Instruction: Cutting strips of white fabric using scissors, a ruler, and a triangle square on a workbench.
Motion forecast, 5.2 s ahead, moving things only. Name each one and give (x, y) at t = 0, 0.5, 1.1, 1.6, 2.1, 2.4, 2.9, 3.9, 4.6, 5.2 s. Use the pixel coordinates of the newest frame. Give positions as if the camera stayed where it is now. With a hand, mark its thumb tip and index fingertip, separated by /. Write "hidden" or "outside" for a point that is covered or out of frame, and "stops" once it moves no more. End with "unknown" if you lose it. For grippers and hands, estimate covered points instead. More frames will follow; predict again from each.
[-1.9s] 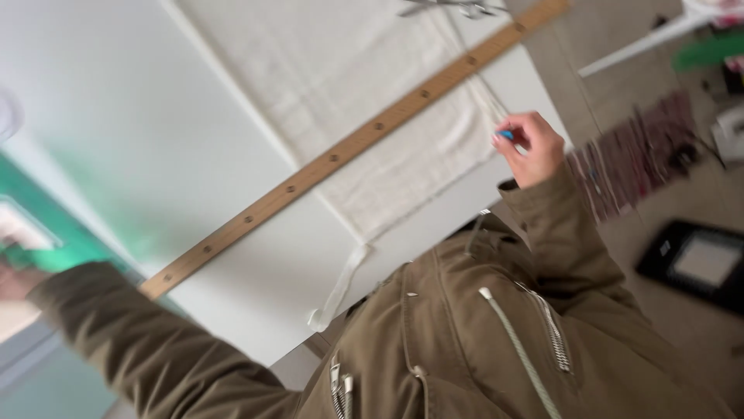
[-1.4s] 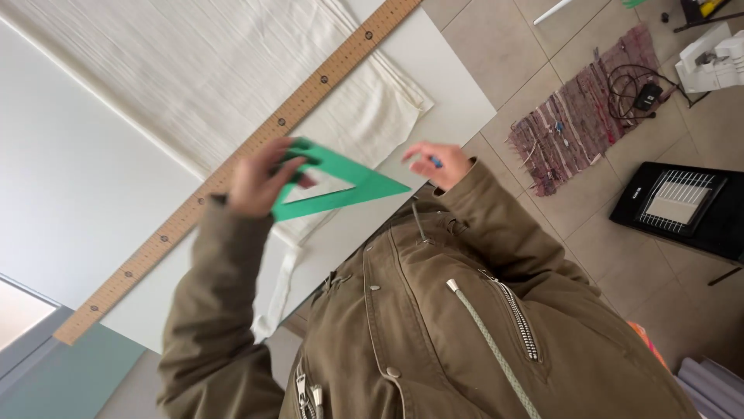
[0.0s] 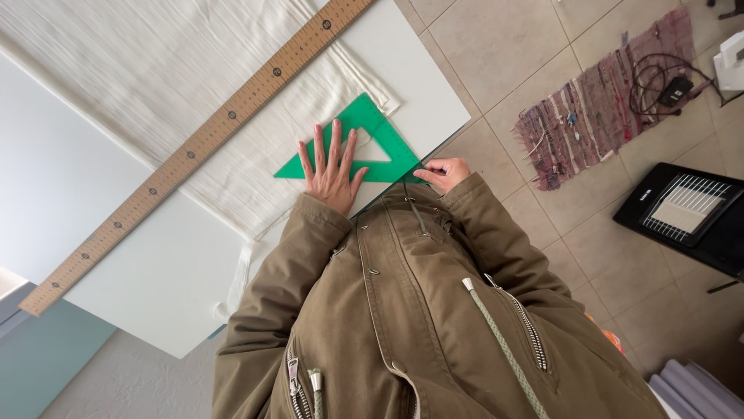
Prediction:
green triangle set square: (353, 148) (364, 147) (327, 175) (313, 208) (380, 162) (530, 215) (525, 162) (387, 175) (245, 255) (236, 259)
blue marking pen: (435, 171) (448, 173) (399, 216) hidden hidden hidden hidden hidden hidden hidden
left hand: (369, 170)/(353, 130) (356, 175)/(332, 135) (246, 265)/(257, 245) (225, 298)/(233, 286) (275, 313)/(289, 307) (327, 290)/(337, 281) (508, 113)/(518, 102) (290, 284)/(282, 257) (205, 310)/(186, 298) (264, 273)/(238, 250)
right hand: (417, 173)/(423, 174) (431, 176)/(433, 178) (386, 222)/(379, 213) (365, 255)/(364, 254) (426, 226)/(416, 231) (527, 279)/(517, 270) (589, 239)/(572, 231) (436, 237)/(429, 244) (305, 279)/(305, 280) (302, 274)/(300, 275)

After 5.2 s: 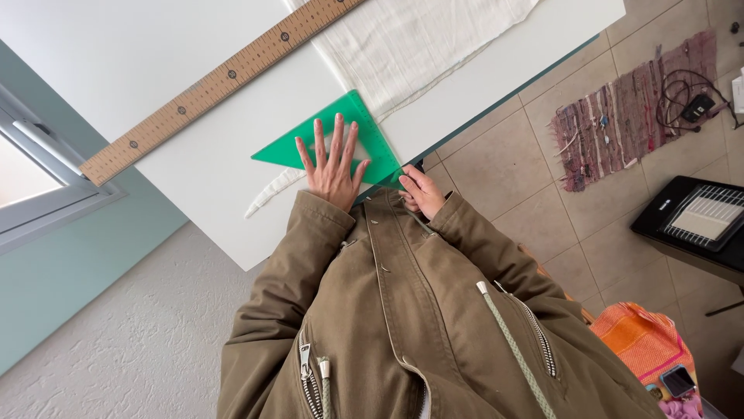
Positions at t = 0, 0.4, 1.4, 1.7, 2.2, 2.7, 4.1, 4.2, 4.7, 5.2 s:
blue marking pen: hidden hidden (441, 128) (381, 102) hidden hidden (371, 105) (371, 105) (371, 107) (431, 168)
left hand: (371, 162)/(354, 123) (370, 162)/(351, 124) (370, 162)/(352, 126) (369, 163)/(352, 126) (369, 161)/(353, 125) (368, 162)/(352, 126) (380, 152)/(367, 115) (382, 149)/(368, 109) (370, 137)/(365, 105) (368, 136)/(366, 107)
right hand: (402, 177)/(396, 181) (401, 177)/(396, 181) (438, 131)/(437, 124) (379, 105)/(376, 99) (379, 118)/(367, 111) (387, 116)/(382, 111) (373, 109)/(368, 102) (372, 109)/(367, 102) (375, 103)/(370, 100) (430, 170)/(427, 165)

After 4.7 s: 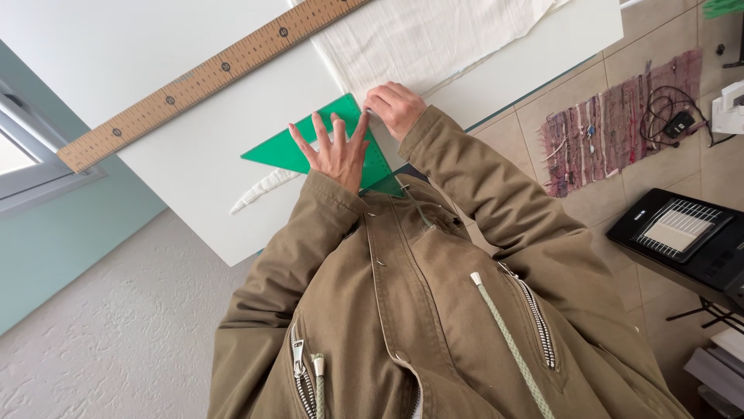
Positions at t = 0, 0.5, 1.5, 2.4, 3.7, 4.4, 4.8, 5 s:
green triangle set square: (332, 147) (332, 147) (404, 111) (392, 112) (394, 110) (394, 106) (399, 105) (401, 109)
blue marking pen: (369, 111) (424, 174) (454, 164) (448, 163) (499, 93) (504, 71) (506, 60) (474, 159)
left hand: (366, 141)/(363, 109) (364, 139)/(364, 112) (427, 138)/(428, 98) (386, 173)/(381, 137) (425, 128)/(422, 91) (435, 107)/(432, 73) (433, 106)/(435, 71) (427, 108)/(433, 73)
right hand: (372, 106)/(368, 103) (423, 177)/(421, 171) (452, 164)/(453, 162) (448, 165)/(450, 162) (486, 96)/(490, 86) (436, 66)/(431, 60) (507, 62)/(505, 56) (475, 160)/(473, 156)

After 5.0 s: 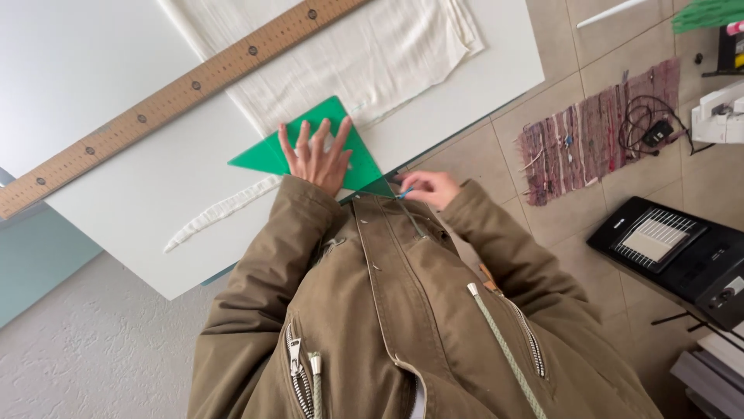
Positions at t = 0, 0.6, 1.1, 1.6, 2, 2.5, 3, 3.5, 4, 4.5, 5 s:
green triangle set square: (321, 151) (387, 112) (390, 107) (395, 115) (397, 119) (398, 119) (399, 119) (398, 120) (398, 118) (396, 119) (450, 99)
blue marking pen: (406, 193) (442, 164) (444, 163) (449, 169) (451, 171) (451, 172) (455, 80) (452, 115) (450, 142) (448, 165) (496, 143)
left hand: (350, 148)/(347, 118) (416, 131)/(416, 91) (416, 131)/(410, 89) (419, 133)/(412, 91) (419, 136)/(416, 94) (420, 134)/(417, 91) (419, 128)/(416, 90) (421, 121)/(415, 92) (420, 124)/(413, 95) (425, 128)/(415, 93) (464, 129)/(458, 82)
right hand: (407, 195)/(404, 190) (442, 164)/(442, 161) (444, 163)/(445, 160) (449, 170)/(450, 168) (452, 172)/(452, 169) (452, 173)/(452, 170) (450, 80)/(453, 70) (432, 65)/(428, 59) (503, 43)/(492, 31) (446, 169)/(444, 164) (495, 142)/(494, 138)

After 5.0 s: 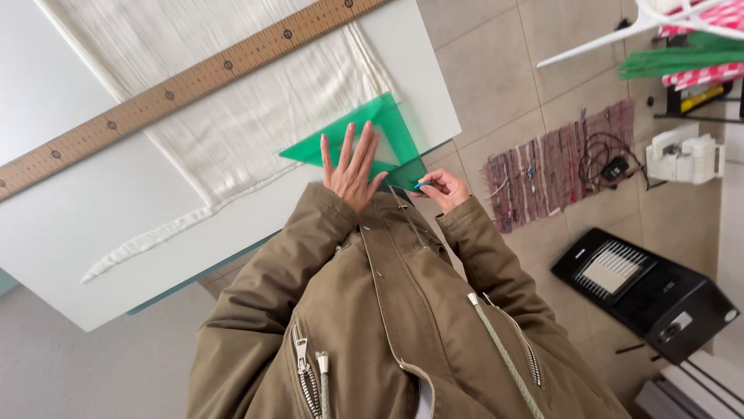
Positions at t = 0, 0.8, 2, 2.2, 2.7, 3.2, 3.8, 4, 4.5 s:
blue marking pen: (424, 185) (468, 159) (450, 80) (454, 166) (425, 185) (446, 148) (440, 165) (439, 170) (434, 182)
left hand: (385, 173)/(374, 131) (391, 164)/(375, 123) (393, 155)/(377, 120) (395, 157)/(377, 120) (366, 177)/(347, 142) (362, 176)/(341, 141) (364, 184)/(351, 151) (362, 176)/(344, 144) (363, 177)/(340, 142)
right hand: (423, 184)/(422, 180) (465, 161)/(463, 154) (450, 82)/(447, 75) (454, 169)/(451, 164) (424, 186)/(421, 181) (446, 151)/(441, 146) (299, 144)/(293, 139) (333, 131)/(322, 126) (435, 182)/(432, 177)

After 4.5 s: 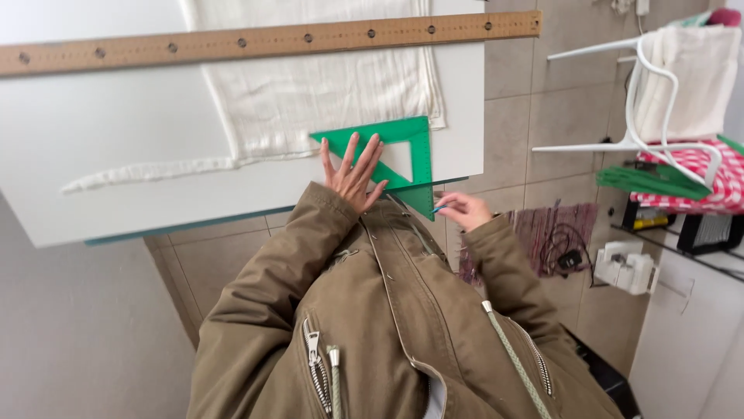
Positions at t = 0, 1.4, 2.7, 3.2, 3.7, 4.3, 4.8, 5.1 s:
green triangle set square: (391, 156) (304, 174) (303, 170) (307, 165) (307, 170) (306, 169) (306, 159) (304, 166)
blue marking pen: (441, 208) (347, 202) (344, 199) (344, 208) (347, 212) (382, 187) (341, 171) (316, 161)
left hand: (385, 181)/(378, 141) (300, 197)/(285, 158) (300, 196)/(285, 156) (305, 196)/(290, 156) stops
right hand: (441, 209)/(439, 203) (346, 205)/(345, 199) (342, 202)/(341, 196) (345, 210)/(344, 204) (347, 213)/(346, 207) (384, 189)/(382, 181) (263, 139)/(260, 136) (287, 138)/(281, 132)

